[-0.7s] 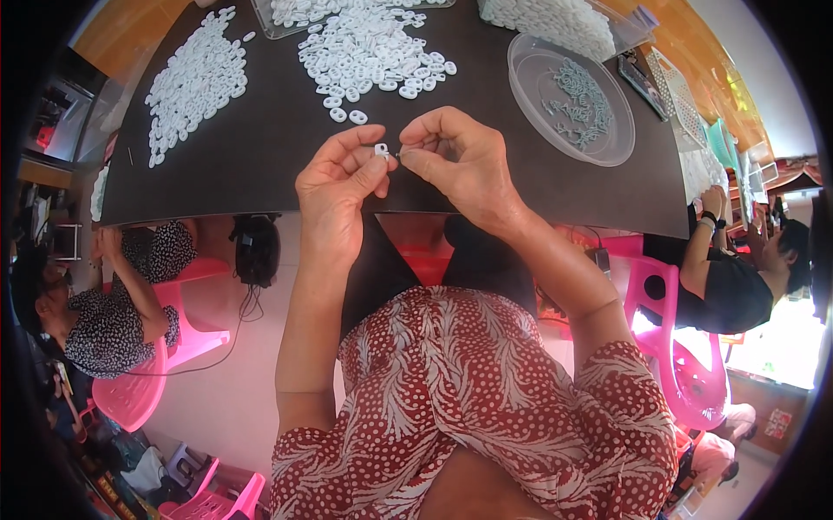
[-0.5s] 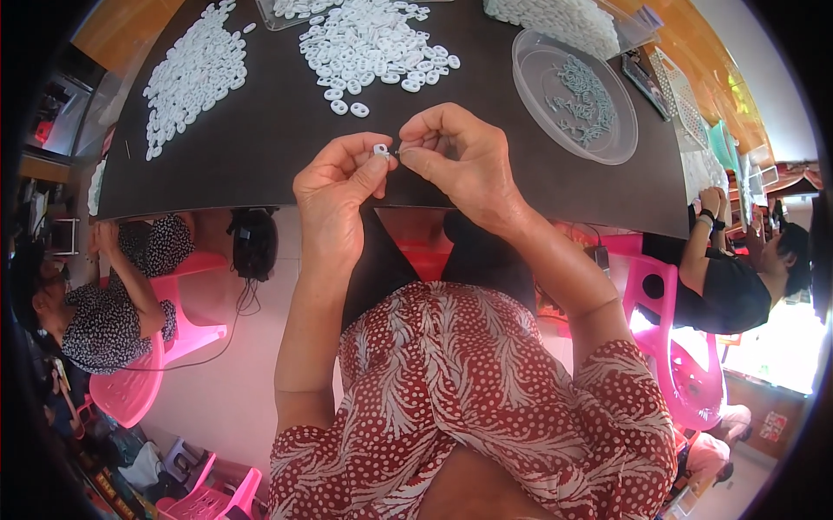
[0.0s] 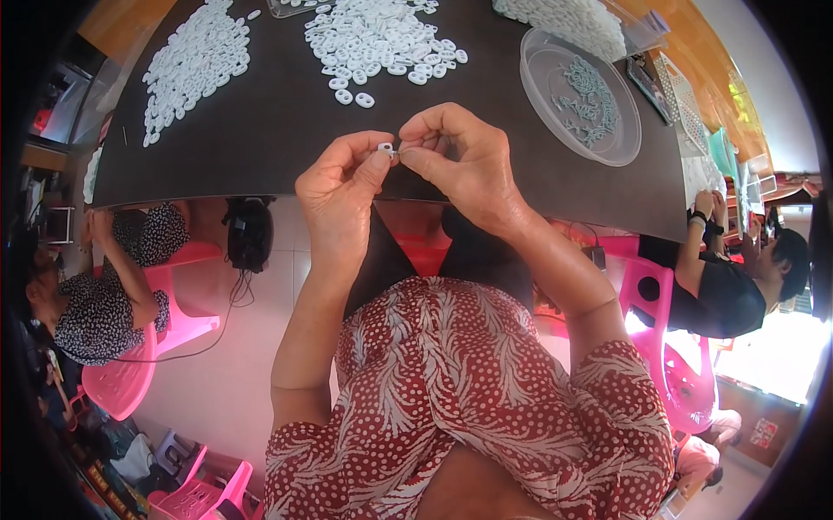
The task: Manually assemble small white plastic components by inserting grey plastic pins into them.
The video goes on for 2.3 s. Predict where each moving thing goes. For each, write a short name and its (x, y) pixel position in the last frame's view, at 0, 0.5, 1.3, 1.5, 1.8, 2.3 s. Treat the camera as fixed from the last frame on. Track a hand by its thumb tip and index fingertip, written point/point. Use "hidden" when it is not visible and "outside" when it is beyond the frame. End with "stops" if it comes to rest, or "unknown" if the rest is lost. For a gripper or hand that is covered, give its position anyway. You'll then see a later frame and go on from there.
white oval plastic component: (385, 149) (386, 155) (376, 156) (380, 158) (370, 155) (345, 151)
small grey plastic pin: (396, 152) (396, 157) (384, 158) (387, 160) (376, 156) (358, 150)
left hand: (387, 152)/(388, 137) (388, 157)/(386, 142) (377, 160)/(377, 144) (382, 160)/(380, 147) (371, 158)/(369, 142) (344, 154)/(341, 137)
right hand: (409, 153)/(410, 138) (405, 158)/(406, 143) (396, 162)/(397, 151) (398, 162)/(401, 157) (391, 156)/(393, 151) (371, 105)/(378, 95)

